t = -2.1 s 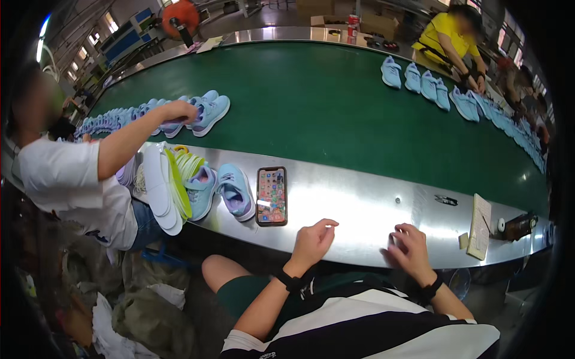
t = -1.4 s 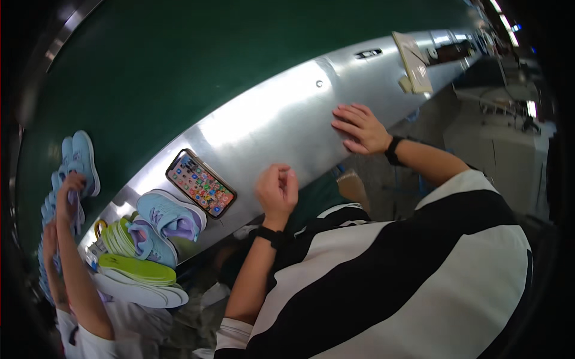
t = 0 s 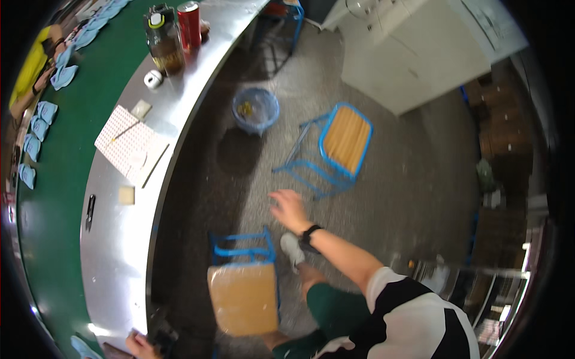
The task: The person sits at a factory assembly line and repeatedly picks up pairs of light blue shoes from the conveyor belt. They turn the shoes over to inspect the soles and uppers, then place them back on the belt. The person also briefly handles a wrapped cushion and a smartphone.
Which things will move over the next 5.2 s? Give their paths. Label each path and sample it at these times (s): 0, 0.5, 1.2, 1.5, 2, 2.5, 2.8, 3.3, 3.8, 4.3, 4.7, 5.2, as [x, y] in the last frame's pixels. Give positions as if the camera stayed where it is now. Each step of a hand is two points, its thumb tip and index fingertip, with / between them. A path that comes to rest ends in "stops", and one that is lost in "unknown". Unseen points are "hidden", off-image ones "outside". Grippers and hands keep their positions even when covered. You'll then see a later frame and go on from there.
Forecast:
blue stool with plastic-wrapped cushion seat: [243, 294] [243, 294] [257, 350] outside outside outside outside [269, 319] [260, 310] [280, 303] [272, 306] [262, 309]
blue stool with slatted wooden seat: [345, 140] [344, 142] [294, 242] [263, 301] [263, 301] [263, 301] hidden hidden hidden [253, 283] [241, 286] [232, 288]
left hand: [133, 334]/[134, 335] [165, 331]/[163, 331] outside outside outside outside outside [259, 314]/[237, 304] [227, 345]/[231, 335] [248, 325]/[251, 318] [245, 327]/[247, 322] [238, 332]/[240, 326]
right hand: [272, 208]/[271, 195] [343, 173]/[340, 170] [282, 268]/[283, 263] [270, 290]/[260, 277] [278, 330]/[269, 322] outside [335, 339]/[327, 326] [299, 283]/[295, 277] [292, 262]/[298, 257] [284, 263]/[287, 260] [271, 265]/[274, 261] [255, 253]/[262, 259]

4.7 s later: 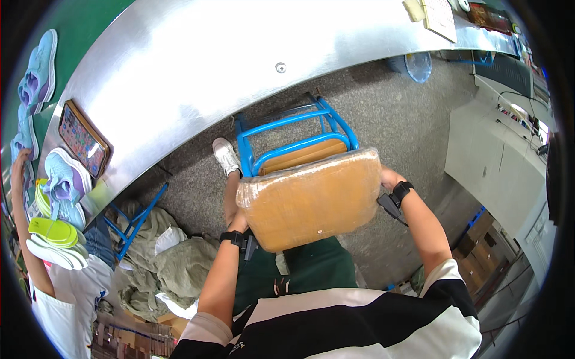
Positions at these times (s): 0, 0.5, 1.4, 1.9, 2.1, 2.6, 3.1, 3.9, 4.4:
blue stool with plastic-wrapped cushion seat: [310, 197] [304, 194] [305, 196] [310, 193] [306, 185] [304, 191] [312, 189] [293, 151] [298, 178]
blue stool with slatted wooden seat: [301, 155] [297, 150] [296, 143] [296, 143] [296, 143] [296, 143] [291, 155] [285, 171] hidden
left hand: [257, 196]/[259, 191] [247, 196]/[248, 190] [273, 191]/[260, 151] [283, 200]/[271, 163] [282, 196]/[271, 161] [283, 196]/[270, 162] [267, 195]/[258, 157] [229, 173]/[253, 133] [273, 133]/[272, 146]
right hand: [360, 166]/[353, 164] [372, 148]/[353, 154] [334, 198]/[352, 147] [308, 201]/[340, 153] [306, 197]/[345, 145] [309, 201]/[348, 145] [292, 191]/[326, 148] [279, 161]/[290, 142] [336, 201]/[317, 189]

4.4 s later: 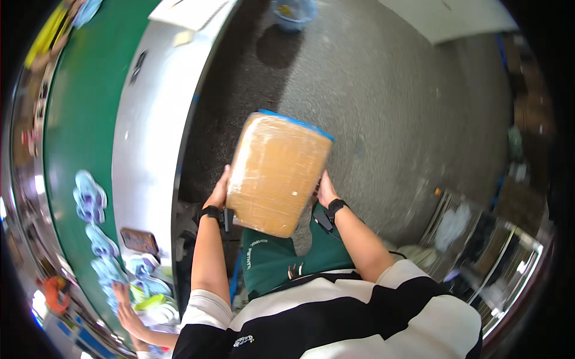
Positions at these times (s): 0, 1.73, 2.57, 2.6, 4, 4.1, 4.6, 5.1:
blue stool with plastic-wrapped cushion seat: [278, 173] [253, 196] [232, 184] [230, 186] [220, 186] stops
left hand: [227, 165]/[244, 170] [182, 185]/[159, 174] [180, 185]/[158, 175] [180, 185]/[158, 176] [180, 195]/[157, 186] [180, 196]/[157, 186] [182, 198]/[159, 187] [132, 186]/[121, 185]
right hand: [324, 162]/[310, 167] [279, 186]/[236, 162] [252, 160]/[220, 149] [248, 156]/[209, 147] [164, 146]/[156, 136] [161, 141]/[151, 130] [170, 130]/[149, 115] [133, 122]/[132, 110]

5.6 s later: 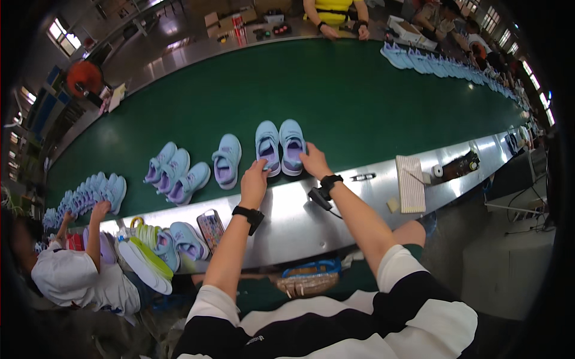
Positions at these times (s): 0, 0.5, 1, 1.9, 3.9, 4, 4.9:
light blue sneaker (left foot): [268, 148] [281, 216] [265, 236] [274, 232] [330, 73] stops
light blue sneaker (right foot): [292, 147] [306, 213] [306, 228] [304, 228] [311, 77] stops
light blue sneaker (right foot): [227, 162] [227, 162] [227, 162] [227, 162] [299, 211] [299, 210] [302, 214]
light blue sneaker (left foot): [190, 183] [190, 183] [190, 183] [190, 183] [273, 231] [273, 230] [255, 221]
left hand: [267, 172]/[266, 163] [279, 235]/[270, 223] [259, 264]/[248, 235] [272, 245]/[261, 228] [269, 250]/[257, 235] [269, 249]/[257, 234] [255, 259]/[245, 230]
right hand: [299, 154]/[305, 140] [316, 227]/[317, 207] [319, 248]/[316, 218] [311, 239]/[316, 217] [303, 236]/[311, 216] [305, 235]/[312, 216] [309, 252]/[309, 224]

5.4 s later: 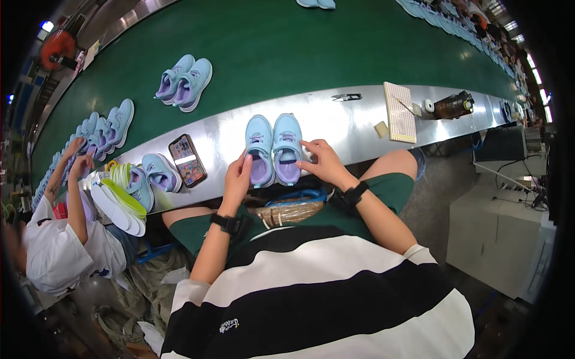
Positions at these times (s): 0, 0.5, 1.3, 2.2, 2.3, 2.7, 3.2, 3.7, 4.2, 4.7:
light blue sneaker (right foot): [287, 148] [266, 156] [275, 1] stops
light blue sneaker (left foot): [260, 150] [264, 118] outside stops
light blue sneaker (left foot): [174, 78] [174, 78] [174, 78] [260, 159] [262, 163] [253, 154] [218, 122] [232, 135] [252, 153] [248, 146]
light blue sneaker (right foot): [193, 84] [193, 84] [193, 84] [289, 153] [291, 156] [302, 143] [279, 110] [272, 126] [279, 151] [276, 176]
left hand: [249, 157]/[250, 153] [236, 164]/[232, 158] [214, 134]/[212, 131] [266, 180]/[258, 175] [265, 183]/[248, 169] [254, 174]/[250, 157] [230, 169]/[217, 136] [232, 140]/[219, 121] [245, 165]/[243, 153] [226, 174]/[235, 169]
right hand: [298, 162]/[299, 140] [279, 143]/[279, 137] [297, 130]/[308, 103] [295, 177]/[305, 151] [298, 182]/[309, 152] [305, 159]/[302, 144] [305, 152]/[307, 113] [276, 128]/[289, 102] [286, 163]/[283, 138] [277, 155]/[272, 153]

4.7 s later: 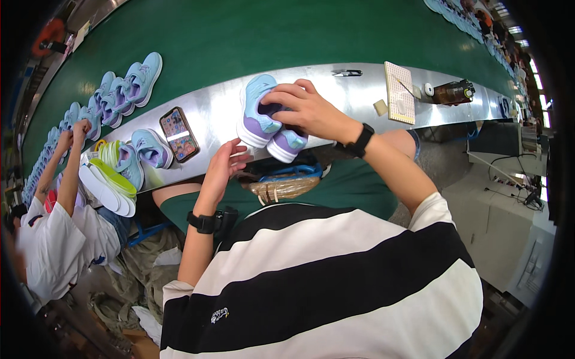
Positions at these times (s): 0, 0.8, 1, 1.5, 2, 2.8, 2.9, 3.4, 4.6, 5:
light blue sneaker (left foot): [259, 110] outside stops
light blue sneaker (right foot): [287, 142] outside stops
light blue sneaker (left foot): [132, 83] [132, 83] [132, 83] [136, 84] [232, 132] [216, 122] [201, 115] [212, 120] [213, 109] [211, 91]
light blue sneaker (right foot): [146, 79] [146, 79] [146, 79] [153, 78] [275, 125] [273, 109] [272, 98] [266, 105] [232, 142] [220, 145]
left hand: [229, 143]/[238, 140] [225, 168]/[221, 157] [188, 135]/[185, 125] [154, 101]/[145, 94] [223, 152]/[217, 136] [211, 149]/[211, 126] [212, 154]/[195, 119] [213, 130]/[197, 105] [209, 153]/[205, 140] [234, 145]/[224, 113]
right hand: [286, 122]/[281, 120] outside [268, 14]/outside [278, 163]/[276, 130] [275, 143]/[288, 113] [286, 135]/[282, 104] [289, 139]/[293, 97] [284, 111]/[286, 82] [248, 123]/[246, 118] [261, 121]/[257, 111]

